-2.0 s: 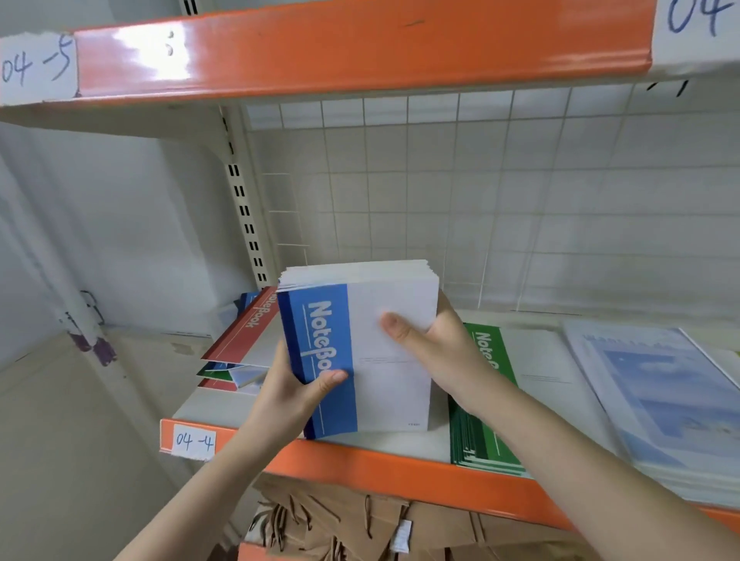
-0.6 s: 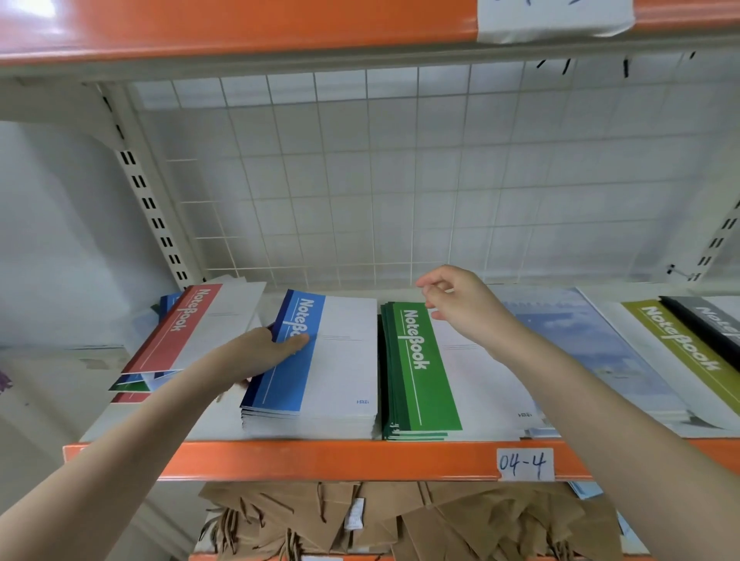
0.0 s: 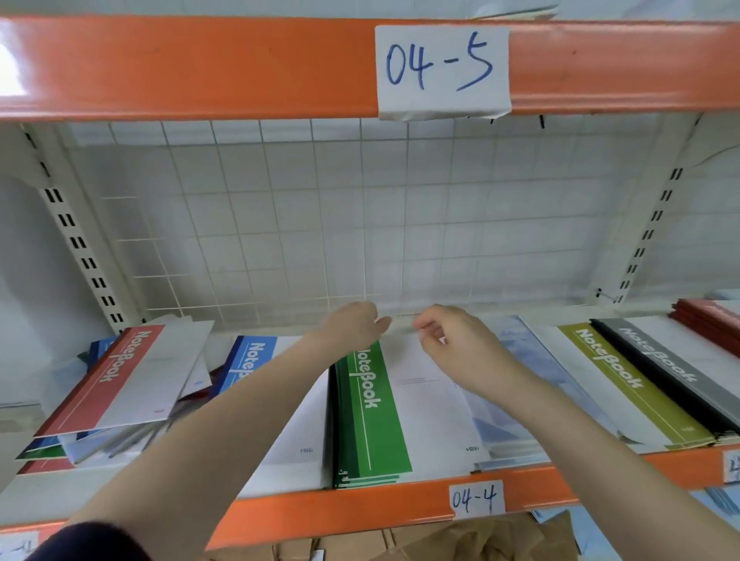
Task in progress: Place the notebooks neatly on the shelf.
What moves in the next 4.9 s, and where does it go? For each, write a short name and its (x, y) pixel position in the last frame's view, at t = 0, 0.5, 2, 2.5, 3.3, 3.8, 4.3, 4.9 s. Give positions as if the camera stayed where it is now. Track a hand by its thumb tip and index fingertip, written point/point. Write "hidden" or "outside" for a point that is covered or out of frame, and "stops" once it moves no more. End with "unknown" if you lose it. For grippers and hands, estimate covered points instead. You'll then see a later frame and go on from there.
stack of blue and white notebooks: (281, 416) (281, 416) (281, 416) (281, 416) (281, 416) (281, 416) (251, 413) (226, 418)
stack of green and white notebooks: (402, 407) (402, 408) (394, 350) (391, 354) (392, 332) (388, 386) (383, 392) (363, 399)
left hand: (387, 315)/(369, 326) (405, 312)/(376, 339) (340, 270)/(325, 233) (352, 307)/(338, 287) (372, 301)/(364, 309) (274, 339)/(261, 322) (222, 395)/(216, 411) (212, 398)/(209, 407)
right hand: (423, 327)/(412, 320) (432, 366)/(422, 343) (422, 333)/(410, 307) (413, 316)/(428, 283) (399, 269)/(405, 288) (381, 319)/(390, 324) (376, 331)/(391, 341) (381, 338)/(395, 344)

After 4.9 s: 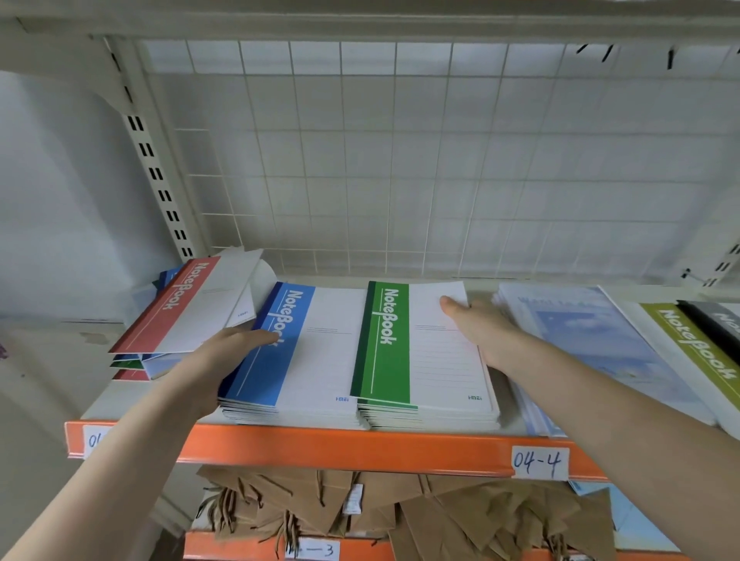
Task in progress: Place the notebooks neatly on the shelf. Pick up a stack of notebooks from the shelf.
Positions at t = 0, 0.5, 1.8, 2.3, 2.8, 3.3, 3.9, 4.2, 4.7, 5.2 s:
stack of blue and white notebooks: (301, 353) (318, 355) (326, 368) (325, 361) (313, 348) stops
stack of green and white notebooks: (423, 353) (441, 353) (433, 367) (440, 366) (448, 367) (480, 355) stops
stack of pale blue picture-cover notebooks: (595, 353) (595, 353) (595, 353) (595, 353) (595, 353) (595, 353) (605, 359) (597, 361) (640, 334) (708, 306)
left hand: (283, 334)/(279, 342) (286, 351)/(292, 343) (353, 279)/(339, 297) (358, 278)/(345, 296) (408, 313)/(403, 307) (492, 299)/(496, 273) (578, 319)/(545, 318) (557, 294)/(511, 306) (625, 276)/(588, 281) (623, 298)/(560, 253)
right hand: (444, 296)/(455, 304) (459, 311)/(458, 310) (372, 278)/(391, 305) (374, 277)/(395, 304) (446, 294)/(460, 295) (557, 262)/(557, 274) (608, 306)/(619, 332) (626, 308)/(610, 322) (649, 298)/(630, 304) outside/(666, 249)

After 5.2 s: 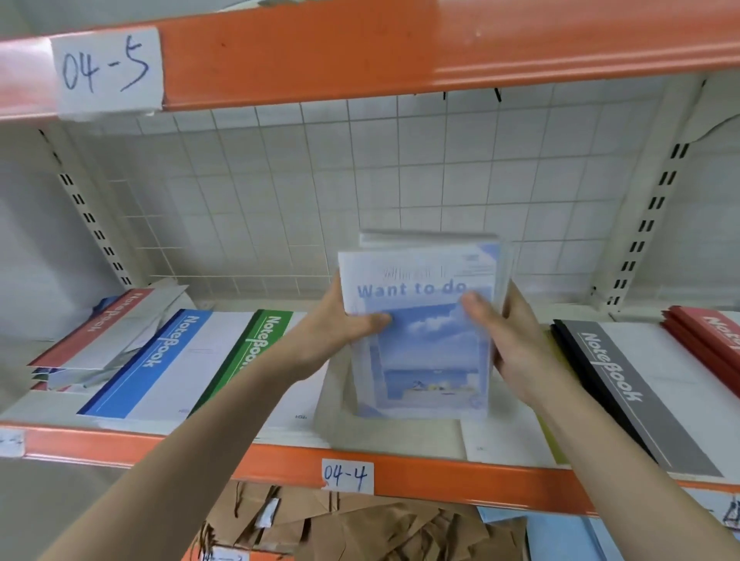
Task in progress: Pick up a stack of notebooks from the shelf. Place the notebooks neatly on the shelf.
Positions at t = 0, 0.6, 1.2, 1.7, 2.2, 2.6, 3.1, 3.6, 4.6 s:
stack of green and white notebooks: (266, 370) (266, 370) (282, 377) (299, 378) (296, 379) (295, 379) (294, 379) (280, 378) (280, 378)
stack of pale blue picture-cover notebooks: (424, 327) (398, 313) (408, 364) (412, 371) (413, 374) (402, 375) (397, 376) stops
olive and white notebook: (515, 416) (515, 416) (515, 416) (515, 416) (515, 416) (515, 416) (515, 416) (515, 416) (532, 394)
left hand: (392, 320)/(380, 278) (361, 268)/(356, 264) (316, 357)/(311, 333) (292, 299)/(292, 300) (287, 298)/(267, 324) (272, 298)/(261, 326) (278, 312)/(293, 311) (350, 287)/(368, 281) (502, 342)/(475, 333)
right hand: (464, 292)/(460, 273) (438, 247)/(444, 270) (404, 302)/(423, 324) (440, 314)/(435, 325) (439, 316)/(449, 331) (434, 325)/(436, 333) (435, 318)/(436, 321) (534, 333)/(526, 346) (511, 328)/(501, 326)

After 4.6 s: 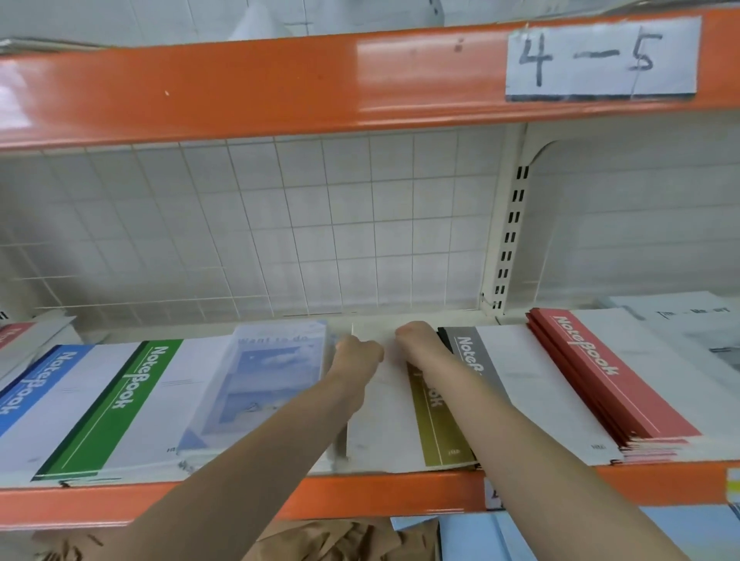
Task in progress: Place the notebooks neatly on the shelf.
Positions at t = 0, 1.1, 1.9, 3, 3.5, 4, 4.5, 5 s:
stack of pale blue picture-cover notebooks: (264, 391) (264, 391) (271, 397) (303, 398) (305, 395) (326, 391) (336, 394) (342, 396)
olive and white notebook: (405, 403) (400, 353) (385, 405) (392, 397) stops
left hand: (377, 354)/(359, 347) (317, 302)/(306, 287) (227, 350)/(229, 344) (270, 341)/(269, 336) (267, 345)/(258, 342) (187, 327)/(195, 327) (121, 349)/(121, 329) (145, 367)/(158, 356)
right hand: (398, 339)/(395, 337) (416, 298)/(421, 298) (371, 339)/(372, 348) (317, 326)/(331, 340) (328, 315)/(334, 339) (344, 322)/(344, 327) (332, 326)/(343, 317) (323, 343)/(332, 325)

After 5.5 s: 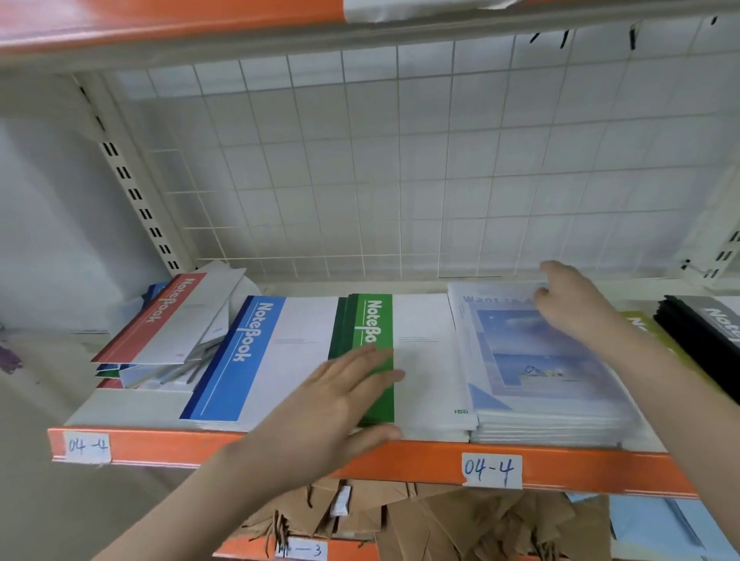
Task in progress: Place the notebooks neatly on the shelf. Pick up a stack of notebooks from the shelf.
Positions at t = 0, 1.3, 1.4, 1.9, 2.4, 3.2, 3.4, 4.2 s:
stack of green and white notebooks: (401, 364) (408, 339) stops
bunch of assorted notebooks: (168, 341) (184, 337) (178, 334) (177, 321) (161, 307) (92, 298) (168, 297) (583, 298)
red and white notebook: (171, 317) (187, 318) (180, 317) (178, 308) (156, 290) (66, 281) (159, 278) (638, 273)
blue and white notebook: hidden (146, 293) (137, 293) (136, 292) (110, 253) outside (82, 216) (617, 264)
left hand: (398, 423)/(395, 375) (119, 354)/(115, 347) (125, 349)/(124, 355) (121, 322)/(97, 310) (129, 308)/(122, 303) (42, 324)/(30, 309) (127, 317)/(107, 287) (605, 330)/(592, 267)
right hand: (542, 290)/(541, 285) (241, 304)/(243, 313) (226, 299)/(231, 306) (199, 291)/(212, 285) (191, 287)/(201, 275) (240, 263)/(234, 286) (225, 221)/(221, 254) outside

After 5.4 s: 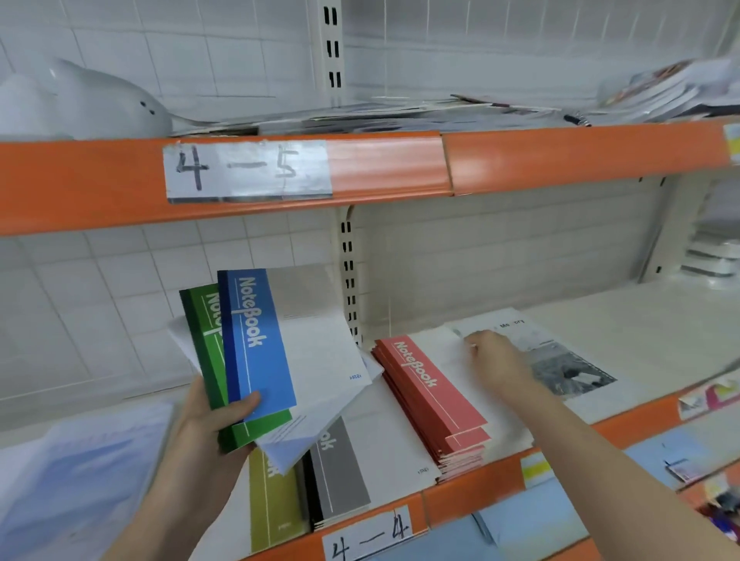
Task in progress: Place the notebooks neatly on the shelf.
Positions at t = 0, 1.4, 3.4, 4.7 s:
bunch of assorted notebooks: (268, 376) (291, 411) outside outside
blue and white notebook: (291, 341) (317, 366) outside outside
left hand: (263, 397)/(261, 349) (297, 433)/(276, 378) outside outside
right hand: (487, 357)/(470, 361) (415, 406)/(402, 378) outside outside

